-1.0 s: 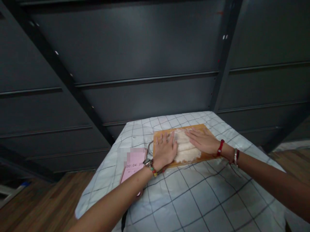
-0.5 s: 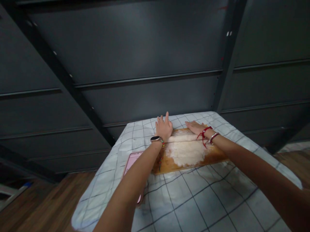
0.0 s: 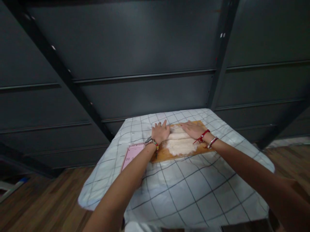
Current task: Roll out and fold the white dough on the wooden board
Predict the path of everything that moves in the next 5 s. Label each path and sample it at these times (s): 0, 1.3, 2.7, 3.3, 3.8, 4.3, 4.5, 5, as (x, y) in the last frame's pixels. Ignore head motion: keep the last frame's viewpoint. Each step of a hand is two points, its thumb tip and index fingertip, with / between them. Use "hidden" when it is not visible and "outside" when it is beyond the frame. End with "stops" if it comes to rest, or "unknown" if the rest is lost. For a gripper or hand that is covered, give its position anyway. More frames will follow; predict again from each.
wooden rolling pin: (180, 136) (183, 143) (183, 144) (183, 143) (183, 142) (180, 140) stops
right hand: (183, 128)/(180, 125) (187, 145)/(183, 141) (193, 150)/(186, 148) (193, 152)/(187, 150) (191, 144)/(183, 138) (182, 144)/(178, 139) (183, 140)/(177, 137) (177, 144)/(175, 138)

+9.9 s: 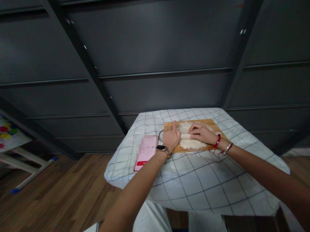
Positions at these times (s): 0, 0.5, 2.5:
right hand: (190, 138)/(187, 137) (192, 140)/(189, 141) (193, 130)/(188, 116)

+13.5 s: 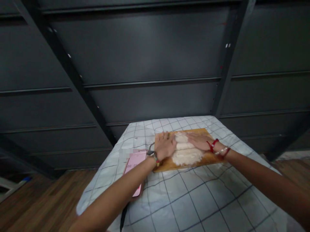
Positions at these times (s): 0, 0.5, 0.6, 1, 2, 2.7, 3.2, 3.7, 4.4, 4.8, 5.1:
left hand: (174, 139)/(173, 134) (175, 140)/(173, 135) (176, 142)/(174, 136) (177, 142)/(174, 135) (175, 139)/(173, 132) (174, 138)/(171, 130) (176, 144)/(173, 135) (168, 143)/(168, 133) stops

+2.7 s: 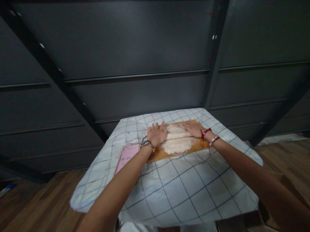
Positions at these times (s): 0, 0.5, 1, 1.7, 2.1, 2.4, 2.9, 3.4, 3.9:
wooden rolling pin: (178, 135) (178, 138) (173, 140) (172, 139) (172, 139) (172, 139) stops
left hand: (165, 130)/(163, 123) (167, 136)/(165, 128) (160, 136)/(160, 127) (161, 135)/(160, 127) (161, 135)/(160, 126) (161, 134)/(160, 126) (160, 135)/(160, 127) stops
right hand: (185, 129)/(181, 124) (187, 133)/(183, 129) (173, 144)/(168, 139) (169, 144)/(170, 139) (169, 140)/(171, 139) (169, 138)/(172, 140) (168, 142)/(167, 134) (167, 135)/(171, 138) (171, 132)/(168, 130)

